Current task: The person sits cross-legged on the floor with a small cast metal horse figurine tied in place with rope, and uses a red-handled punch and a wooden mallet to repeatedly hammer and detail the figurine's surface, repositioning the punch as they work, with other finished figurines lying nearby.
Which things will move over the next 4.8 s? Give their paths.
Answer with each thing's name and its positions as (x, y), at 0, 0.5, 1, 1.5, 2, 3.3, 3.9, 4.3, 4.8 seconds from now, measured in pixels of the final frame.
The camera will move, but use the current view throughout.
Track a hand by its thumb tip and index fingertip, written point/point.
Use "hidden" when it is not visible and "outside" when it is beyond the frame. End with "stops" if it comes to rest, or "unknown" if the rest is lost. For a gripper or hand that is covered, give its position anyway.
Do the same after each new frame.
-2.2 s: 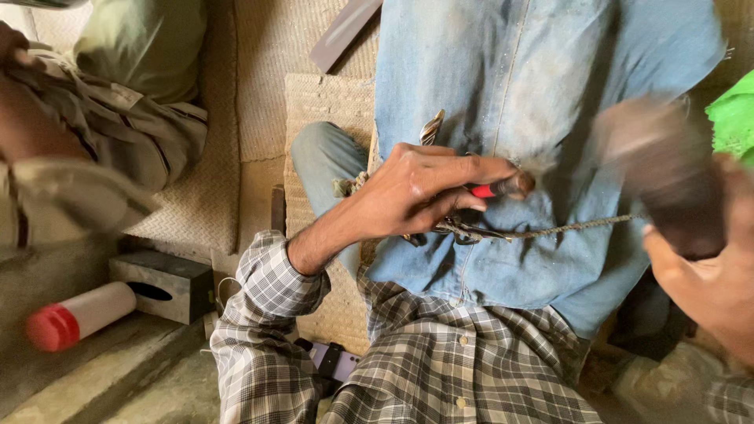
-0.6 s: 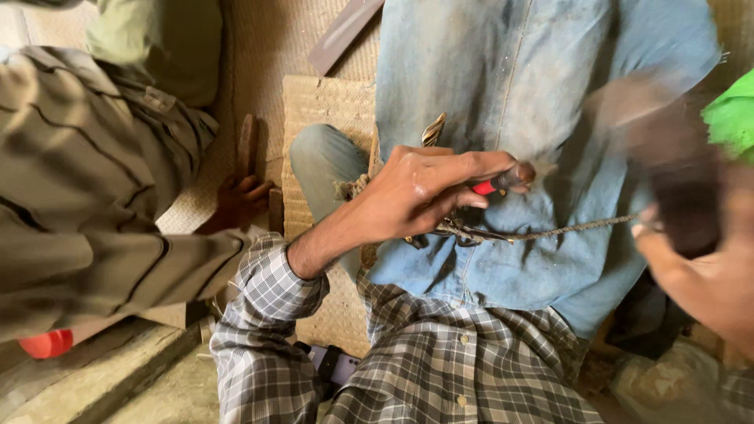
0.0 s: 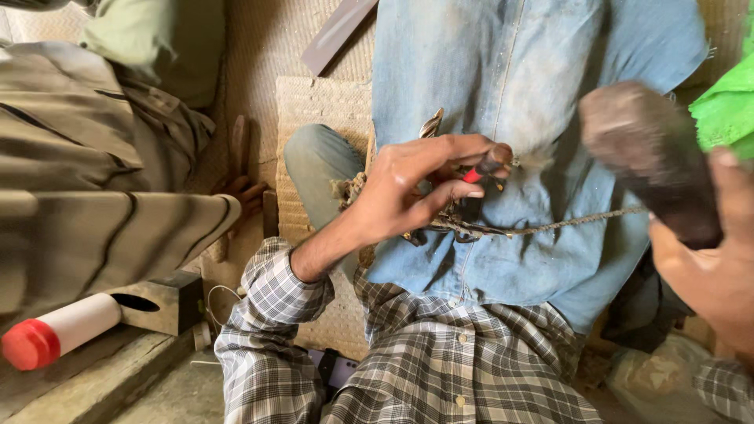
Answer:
red-handled metal punch: (477, 173) (465, 155) (482, 156) (481, 185) (480, 195) (494, 197) (501, 194) (502, 190) (507, 184)
dark wooden mallet: (654, 163) (611, 154) (619, 164) (703, 209) (593, 195) (637, 199) (641, 201) (687, 191) (726, 164)
left hand: (474, 191)/(488, 144) (474, 172)/(489, 124) (472, 177)/(494, 125) (473, 206)/(506, 159) (466, 211)/(499, 172) (489, 215)/(522, 174) (498, 217)/(530, 172) (496, 208)/(523, 166) (500, 203)/(529, 163)
right hand: (671, 222)/(712, 186) (654, 214)/(679, 149) (635, 211)/(673, 147) (634, 244)/(662, 231) (624, 239)/(641, 191) (663, 245)/(682, 229) (692, 247)/(713, 210) (709, 246)/(731, 235) (708, 236)/(741, 179)

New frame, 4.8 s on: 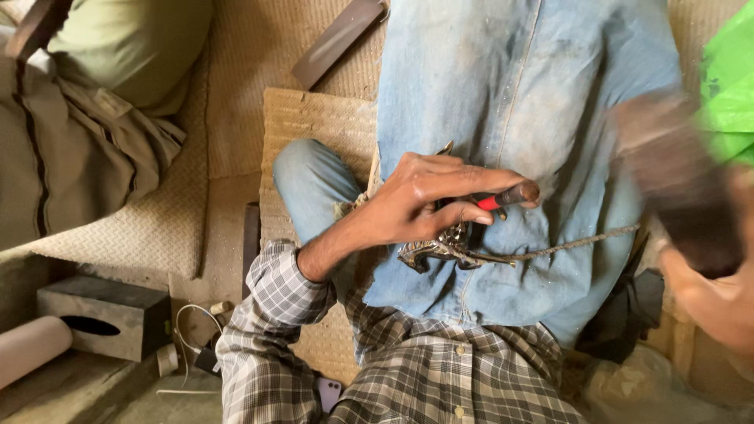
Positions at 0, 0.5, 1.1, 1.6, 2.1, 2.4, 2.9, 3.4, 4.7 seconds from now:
red-handled metal punch: (491, 203) (474, 172) (508, 186) (497, 192) (504, 195) (501, 196) (510, 198) (513, 200) (500, 186)
dark wooden mallet: (677, 188) (665, 321) (695, 304) (690, 324) (658, 227) (606, 222) (730, 224) (637, 219) (693, 223)
left hand: (485, 221)/(513, 184) (478, 192)/(491, 138) (495, 199)/(539, 167) (491, 214)/(535, 180) (494, 216)/(541, 185) (494, 217)/(540, 186) (498, 218)/(546, 187) (503, 218)/(553, 188) (499, 198)/(535, 177)
right hand: (664, 253)/(690, 202) (607, 279)/(645, 280) (656, 285)/(694, 285) (692, 311)/(703, 306) (632, 266)/(697, 241) (638, 267)/(700, 234) (659, 259)/(718, 230) (666, 269)/(684, 262) (643, 270)/(726, 223)

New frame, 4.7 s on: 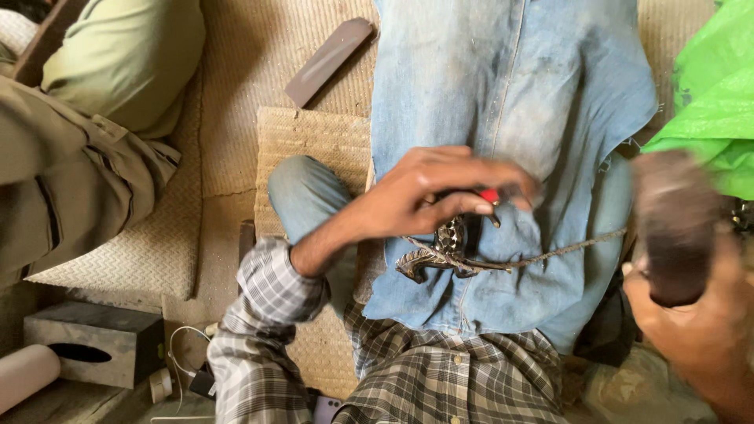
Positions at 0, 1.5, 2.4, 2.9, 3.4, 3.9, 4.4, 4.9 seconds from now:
red-handled metal punch: (491, 196) (480, 198) (476, 199) (479, 198) (493, 196) (499, 196) (503, 197) (506, 201)
dark wooden mallet: (677, 226) (671, 130) (636, 173) (732, 98) (700, 123) (746, 95) (662, 165) (665, 173)
left hand: (491, 207)/(525, 187) (477, 216)/(497, 162) (484, 221)/(496, 165) (484, 215)/(492, 160) (501, 214)/(516, 158) (505, 217)/(518, 158) (508, 218)/(518, 162) (508, 213)/(525, 164)
right hand: (634, 273)/(709, 225) (668, 209)/(672, 131) (685, 239)/(681, 143) (699, 205)/(717, 179) (725, 222)/(726, 128) (726, 219)/(716, 144) (743, 219)/(708, 120) outside/(732, 131)

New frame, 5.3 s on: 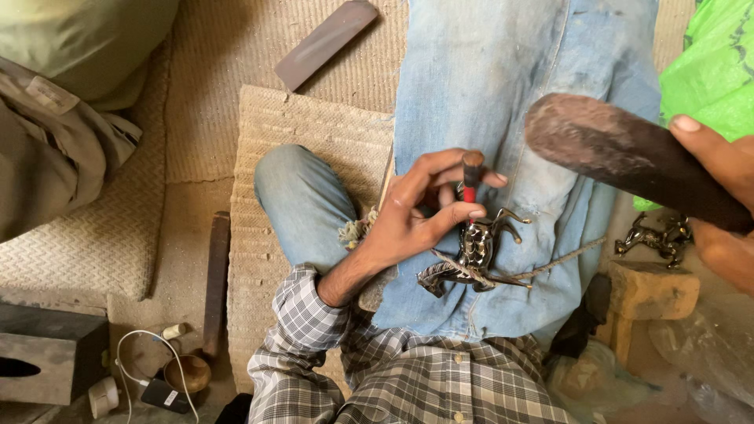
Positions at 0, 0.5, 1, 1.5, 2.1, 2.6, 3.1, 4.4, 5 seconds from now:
red-handled metal punch: (470, 192) (470, 199) (460, 199) (367, 236) (364, 204) (362, 204) (419, 198) (493, 202) (493, 198)
dark wooden mallet: (636, 159) (696, 78) (579, 164) (535, 232) (487, 231) (480, 223) (598, 242) (741, 145) (683, 145)
cast metal horse figurine: (476, 246) (476, 246) (476, 246) (476, 246) (453, 220) (442, 217) (470, 244) stops
left hand: (478, 212)/(473, 159) (479, 217)/(476, 171) (466, 215)/(466, 168) (373, 245)/(371, 211) (366, 217)/(368, 179) (368, 222)/(360, 178) (429, 210)/(409, 170) (494, 215)/(508, 185) (497, 212)/(507, 181)
right hand: (704, 184)/(686, 144) (703, 190)/(670, 125) (686, 209)/(617, 134) (507, 297)/(519, 249) (450, 276)/(474, 229) (457, 269)/(478, 229) (543, 286)/(575, 248) (696, 233)/(703, 201) (684, 212)/(700, 167)

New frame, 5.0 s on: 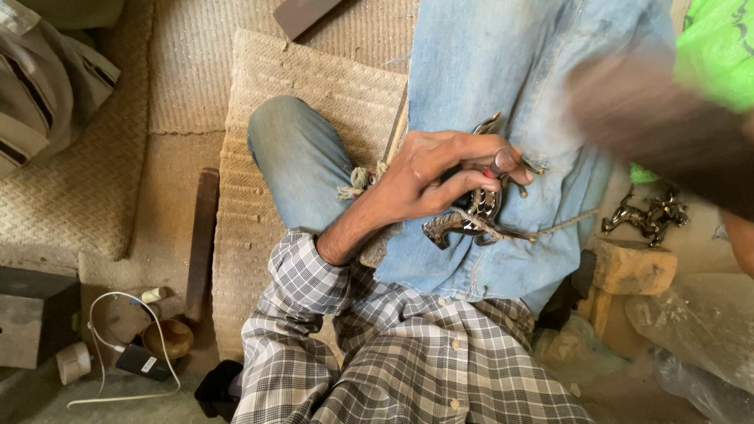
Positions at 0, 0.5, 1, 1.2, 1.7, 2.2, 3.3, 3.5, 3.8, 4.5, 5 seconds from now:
red-handled metal punch: (494, 168) (481, 170) (305, 214) (301, 202) (242, 158) (238, 127) (287, 161) (281, 156) (276, 150) (309, 129) (333, 121)
dark wooden mallet: (672, 130) (621, 157) (684, 191) (581, 219) (521, 238) hidden hidden hidden hidden (573, 257) (552, 274)
left hand: (496, 183)/(510, 151) (481, 185)/(486, 158) (337, 200)/(309, 188) (312, 198)/(296, 179) (245, 141)/(226, 108) (248, 109)/(212, 70) (288, 169)/(282, 142) (285, 160)/(280, 137) (278, 158)/(274, 129) (338, 130)/(325, 127) (360, 115)/(355, 107)
right hand: (667, 195)/(685, 152) (662, 200)/(692, 148) (634, 205)/(705, 175) (546, 224)/(599, 192) (483, 220)/(521, 193) (481, 211)/(515, 182) (500, 219)/(531, 197) (501, 218)/(532, 195) (503, 216)/(533, 195) (523, 233)/(543, 222) (574, 201)/(582, 171)

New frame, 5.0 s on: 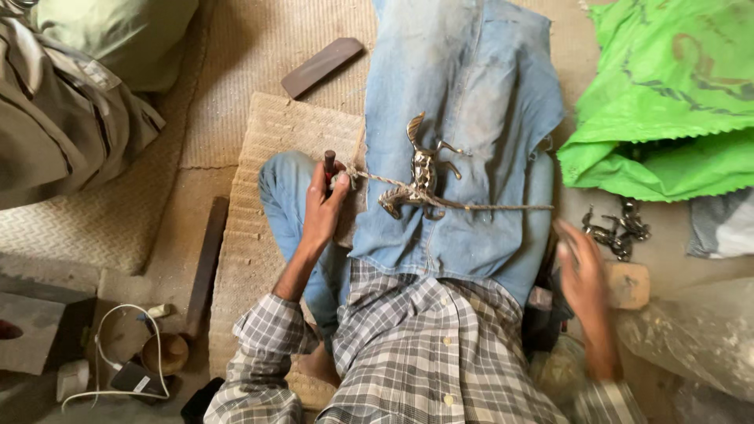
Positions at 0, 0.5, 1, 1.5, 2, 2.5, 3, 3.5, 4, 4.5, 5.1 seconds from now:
red-handled metal punch: (329, 171) (329, 155) (320, 168) (434, 162) (465, 171) (479, 186) (484, 189) (485, 192) (482, 182) (480, 184) (478, 189)
dark wooden mallet: (542, 304) hidden hidden hidden (691, 283) (717, 265) (731, 241) (681, 165) (712, 171) (682, 165) (663, 139)
thin metal file: (570, 250) (476, 198) (567, 241) hidden hidden hidden hidden hidden hidden hidden hidden
left hand: (350, 164)/(347, 160) (348, 142)/(351, 144) (322, 163)/(326, 153) (439, 178)/(441, 138) (468, 198)/(483, 145) (476, 208)/(503, 160) (480, 208)/(509, 165) (481, 214)/(515, 174) (480, 207)/(503, 158) (477, 209)/(501, 158) (473, 211)/(499, 165)
right hand: (549, 232)/(549, 204) (495, 200)/(497, 196) (553, 239)/(565, 221) (526, 321)/(534, 292) (699, 306)/(689, 280) (693, 268)/(712, 272) (703, 242)/(725, 237) (653, 234)/(654, 184) (692, 234)/(707, 234) (672, 238)/(668, 225) (640, 216)/(648, 195)

